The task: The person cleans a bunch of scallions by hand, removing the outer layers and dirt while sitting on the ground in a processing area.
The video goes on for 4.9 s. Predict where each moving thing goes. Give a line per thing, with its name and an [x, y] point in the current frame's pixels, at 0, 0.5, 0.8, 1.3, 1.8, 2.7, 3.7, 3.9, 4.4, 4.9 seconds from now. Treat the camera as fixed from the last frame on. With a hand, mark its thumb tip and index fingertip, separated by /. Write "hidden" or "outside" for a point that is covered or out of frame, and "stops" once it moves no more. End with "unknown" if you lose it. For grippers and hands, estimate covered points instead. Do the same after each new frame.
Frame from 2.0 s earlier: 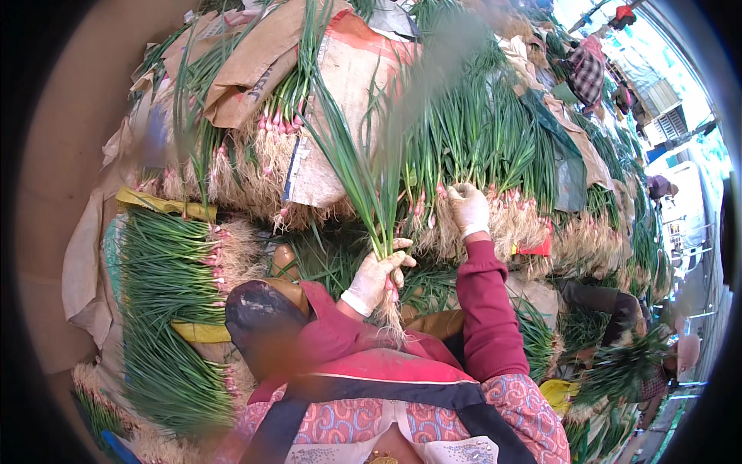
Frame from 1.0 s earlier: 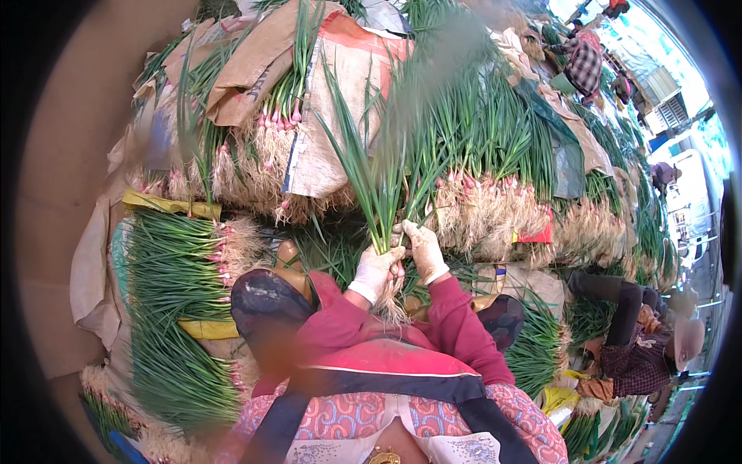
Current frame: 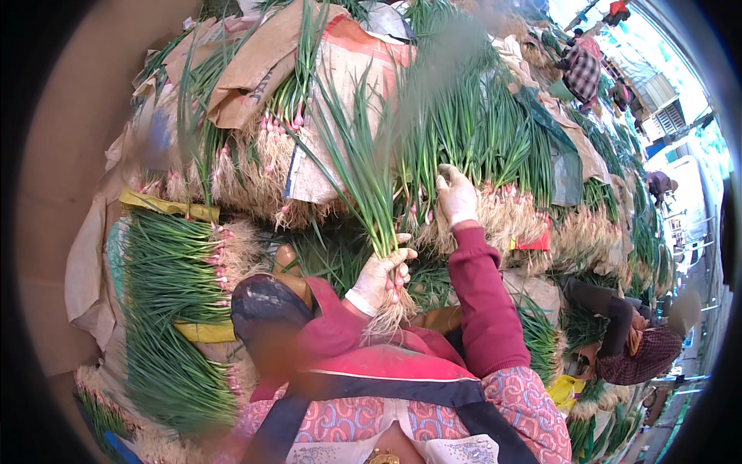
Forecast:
single scallion: [445, 160] [450, 174] [411, 224] [407, 221] [392, 216] hidden hidden hidden hidden hidden
single scallion: hidden hidden hidden hidden [465, 162] [410, 222] [402, 217] [405, 223] hidden hidden
single scallion: hidden hidden hidden hidden hidden hidden hidden hidden [452, 158] [425, 205]
left hand: [401, 252]/[406, 238] [400, 253]/[402, 242] [407, 260]/[408, 254] [403, 259]/[403, 253] [396, 252]/[399, 234] [405, 257]/[404, 250] [399, 263]/[397, 253] [402, 267]/[400, 255] [399, 256]/[403, 233] [401, 255]/[401, 247]
right hand: [439, 175]/[442, 165] [457, 201]/[457, 212] [413, 267]/[406, 274] [414, 236]/[410, 250] [461, 180]/[464, 183] [416, 262]/[413, 263] [408, 236]/[397, 238] [408, 258]/[406, 264] [454, 174]/[460, 171] [420, 241]/[417, 244]

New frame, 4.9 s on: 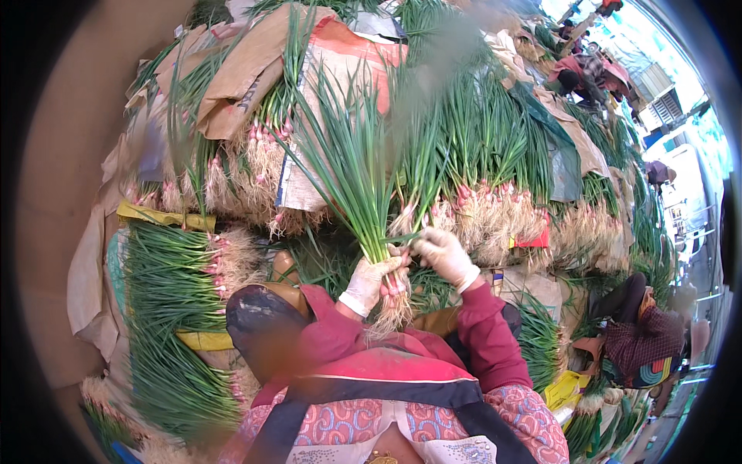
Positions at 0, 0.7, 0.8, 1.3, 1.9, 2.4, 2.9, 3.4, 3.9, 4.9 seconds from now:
bunch of scallions: [364, 211] [349, 208] [357, 206] [365, 208] [365, 211] [362, 211] [361, 212] [365, 212] stops
single scallion: [421, 206] [391, 209] [389, 209] hidden hidden hidden hidden hidden hidden hidden
single scallion: hidden hidden hidden [450, 172] [427, 197] [400, 210] [401, 213] [390, 214] hidden hidden
single scallion: hidden hidden hidden hidden hidden hidden hidden [451, 164] [412, 214] [395, 215]
left hand: [398, 258]/[398, 250] [390, 257]/[391, 234] [390, 254]/[395, 235] [393, 256]/[398, 237] [396, 256]/[397, 245] [397, 260]/[397, 259] [393, 258]/[392, 251] [393, 258]/[399, 239] [396, 261]/[398, 249] [395, 261]/[395, 253]
right hand: [417, 243]/[414, 246] [451, 220]/[452, 214] [469, 192]/[479, 182] [440, 207]/[440, 206] [432, 227]/[423, 235] [394, 236]/[403, 242] [414, 232]/[407, 247] [447, 186]/[453, 184] [420, 251]/[414, 251] [401, 238]/[402, 246]

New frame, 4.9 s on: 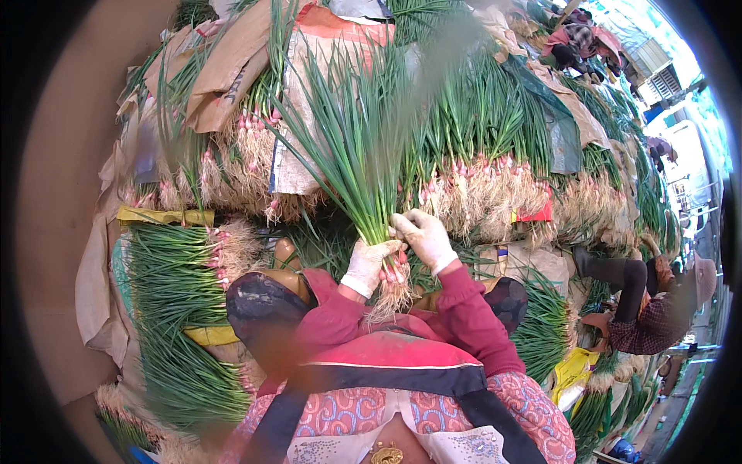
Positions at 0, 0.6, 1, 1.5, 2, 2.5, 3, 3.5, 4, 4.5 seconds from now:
single scallion: hidden hidden [469, 140] [404, 193] [398, 196] hidden hidden hidden hidden hidden
single scallion: hidden hidden hidden hidden hidden [460, 143] [404, 197] [406, 192] [401, 197] hidden
right hand: [399, 218]/[401, 226] [416, 221]/[423, 221] [471, 168]/[476, 167] [404, 223]/[407, 236] [434, 204]/[429, 216] [456, 168]/[465, 167] [413, 249]/[412, 240] [407, 215]/[395, 219] [413, 219]/[413, 231] [451, 172]/[456, 175]

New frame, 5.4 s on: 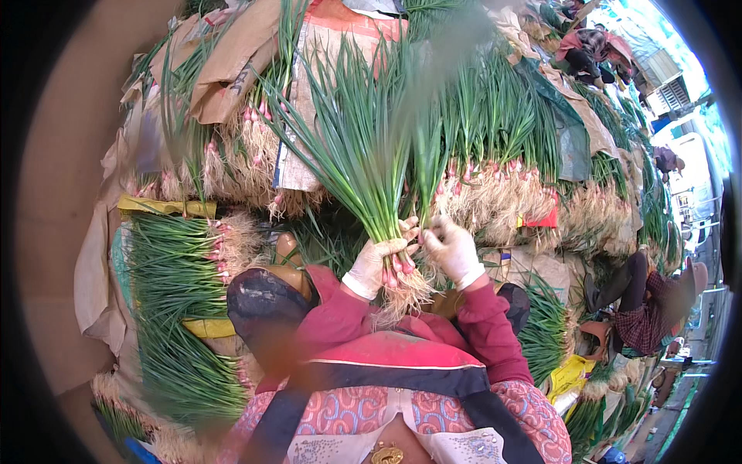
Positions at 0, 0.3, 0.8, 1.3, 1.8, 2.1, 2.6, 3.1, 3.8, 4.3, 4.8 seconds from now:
bunch of scallions: [370, 191] [372, 191] [346, 183] [354, 187] [357, 186] [365, 184] [366, 186] [364, 181] [374, 178] [375, 184] [366, 178]
single scallion: hidden hidden [433, 128] [394, 183] [392, 194] hidden hidden hidden hidden hidden hidden
single scallion: hidden hidden hidden hidden hidden [465, 147] [410, 194] [405, 180] [416, 172] [409, 185] [408, 191]
left hand: [403, 239]/[406, 225] [404, 244]/[408, 228] [391, 242]/[388, 227] [393, 249]/[395, 235] [393, 244]/[394, 226] [397, 241]/[405, 218] [401, 238]/[404, 225] [399, 242]/[404, 238] [402, 247]/[404, 242] [400, 253]/[398, 253] [380, 241]/[386, 249]
right hand: [428, 233]/[429, 226] [437, 224]/[429, 225] [433, 143]/[435, 142] [397, 206]/[402, 217] [402, 250]/[412, 252] [467, 170]/[472, 169] [414, 247]/[416, 244] [406, 212]/[402, 216] [409, 203]/[408, 203] [401, 218]/[401, 223] [397, 224]/[392, 229]

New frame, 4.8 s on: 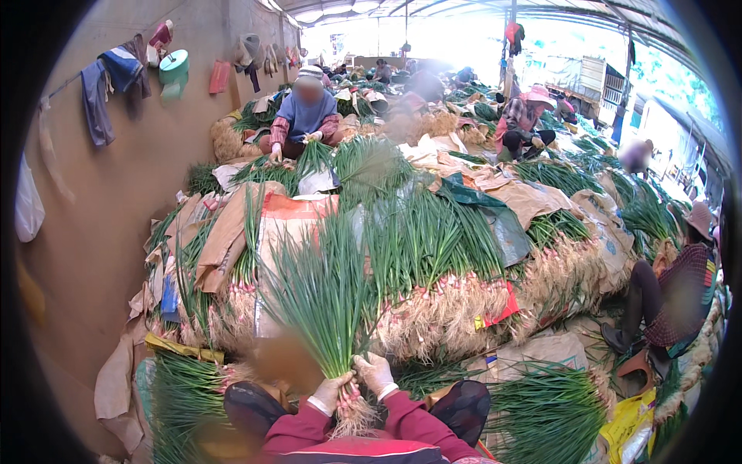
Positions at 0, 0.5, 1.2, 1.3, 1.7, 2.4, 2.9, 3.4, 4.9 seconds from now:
bunch of scallions: [326, 327] [327, 325] [303, 322] [304, 323] [315, 324] [312, 326] [321, 328] [325, 331] [314, 341]
single scallion: hidden hidden hidden hidden hidden [388, 291] [372, 310] [353, 329] hidden
left hand: [348, 373]/[355, 380] [343, 371]/[352, 379] [324, 359]/[332, 352] [326, 359]/[334, 352] [345, 367]/[353, 358] [343, 360]/[352, 353] [344, 365]/[352, 358] [346, 376]/[357, 373] [337, 379]/[352, 365]
right hand: [355, 357]/[353, 362] [354, 358]/[353, 367] [363, 400]/[369, 398] [366, 390]/[371, 389] [384, 319]/[393, 318] [401, 304]/[396, 308] [373, 344]/[372, 341] [360, 354]/[349, 358] [381, 329]/[392, 328]

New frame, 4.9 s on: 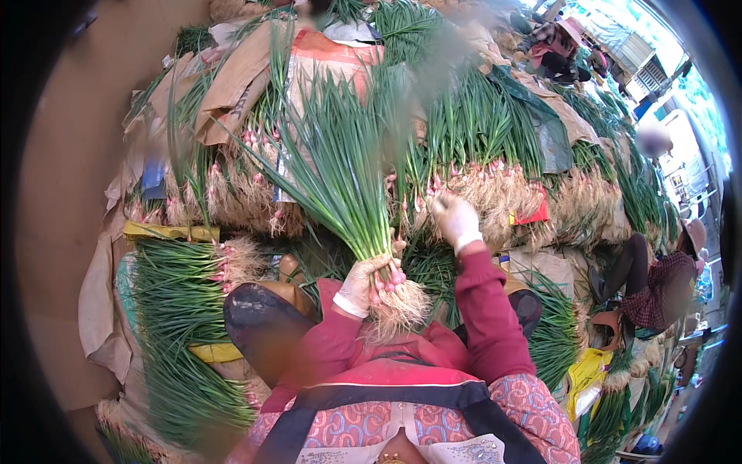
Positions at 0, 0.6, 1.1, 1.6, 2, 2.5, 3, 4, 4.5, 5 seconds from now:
single scallion: [432, 168] [409, 195] [399, 190] [405, 194] [394, 206] hidden hidden hidden hidden hidden
single scallion: hidden hidden hidden hidden hidden [433, 159] [417, 183] [397, 208] [395, 206] hidden
single scallion: hidden hidden hidden hidden hidden hidden hidden hidden [448, 154] [449, 173]
left hand: [384, 259]/[398, 243] [387, 256]/[397, 244] [384, 260]/[391, 254] [396, 267]/[401, 263] [388, 261]/[394, 261] [390, 261]/[397, 247] [390, 258]/[397, 242] [394, 265]/[401, 269] [390, 262]/[395, 247] [391, 263]/[397, 245]
right hand: [429, 203]/[436, 204] [416, 245]/[413, 250] [391, 234]/[389, 247] [398, 232]/[400, 239] [396, 240]/[401, 252] [425, 197]/[430, 201] [425, 219]/[417, 224] [396, 242]/[403, 249] [448, 202]/[455, 204] [450, 212]/[443, 218]

